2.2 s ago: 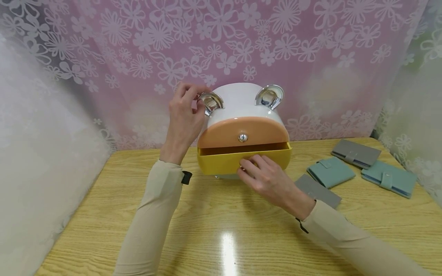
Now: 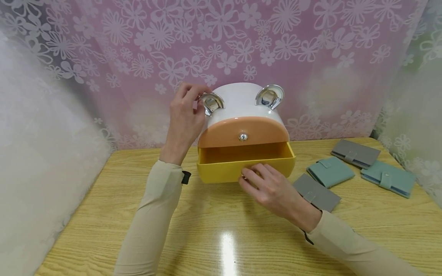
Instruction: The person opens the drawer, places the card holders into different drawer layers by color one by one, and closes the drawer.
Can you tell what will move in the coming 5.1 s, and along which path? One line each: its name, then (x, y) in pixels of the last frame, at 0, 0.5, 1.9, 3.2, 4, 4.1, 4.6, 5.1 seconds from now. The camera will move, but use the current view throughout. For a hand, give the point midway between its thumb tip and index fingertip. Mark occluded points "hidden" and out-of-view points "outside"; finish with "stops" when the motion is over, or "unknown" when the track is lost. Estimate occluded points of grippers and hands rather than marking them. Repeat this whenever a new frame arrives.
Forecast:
yellow drawer: (245, 161) (245, 163) (246, 167) (247, 170) stops
right hand: (247, 178) (247, 180) (248, 187) (248, 193) (256, 193) (258, 190) (271, 185) (284, 181)

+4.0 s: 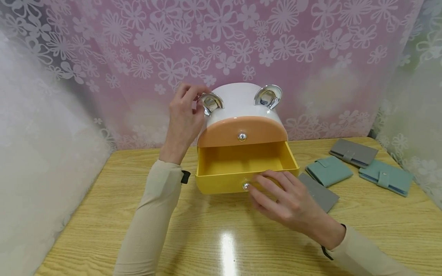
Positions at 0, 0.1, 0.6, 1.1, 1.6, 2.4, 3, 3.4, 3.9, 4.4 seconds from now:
right hand: (254, 191) (257, 189) (270, 184) (282, 180) (298, 174) (312, 159) (317, 155) (324, 153) (330, 149) (336, 150)

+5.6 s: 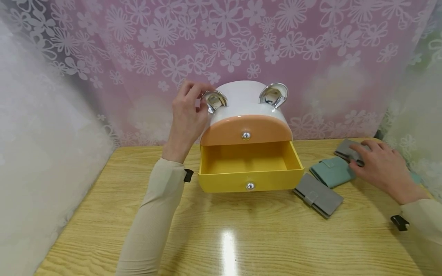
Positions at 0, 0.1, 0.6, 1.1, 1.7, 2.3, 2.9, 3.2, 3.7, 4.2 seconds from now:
gray card holder: (353, 151) (353, 151) (354, 151) (354, 151) (353, 150) (354, 148) (356, 148) (356, 148) (358, 145) (361, 143)
right hand: (354, 154) (355, 155) (357, 156) (359, 158) (358, 155) (362, 154) (365, 154) stops

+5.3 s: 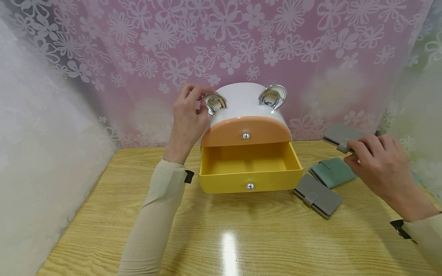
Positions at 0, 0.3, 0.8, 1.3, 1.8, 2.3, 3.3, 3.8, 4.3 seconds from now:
gray card holder: (347, 139) (345, 139) (340, 141) (325, 147) (314, 150) (301, 151) (277, 151) (266, 153) (259, 155)
right hand: (355, 147) (357, 149) (354, 152) (341, 159) (336, 160) (323, 160) (292, 161) (273, 162) (269, 159)

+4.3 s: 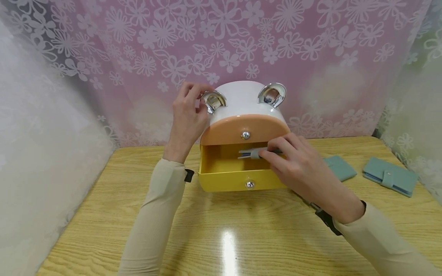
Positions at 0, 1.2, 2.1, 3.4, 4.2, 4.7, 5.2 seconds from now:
right hand: (269, 158) (258, 163) (279, 164) (310, 175) (313, 194) (313, 197) (313, 199)

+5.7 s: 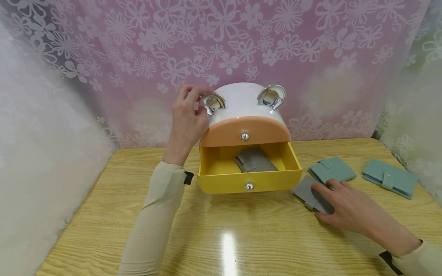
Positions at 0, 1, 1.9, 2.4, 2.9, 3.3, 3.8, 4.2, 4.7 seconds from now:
gray card holder: (315, 195) (324, 183) (329, 169) (332, 163) (329, 161) (324, 161) (313, 164) (294, 163) (282, 160)
right hand: (316, 202) (328, 191) (337, 174) (341, 170) (339, 170) (333, 171) (324, 173) (310, 170) (300, 168)

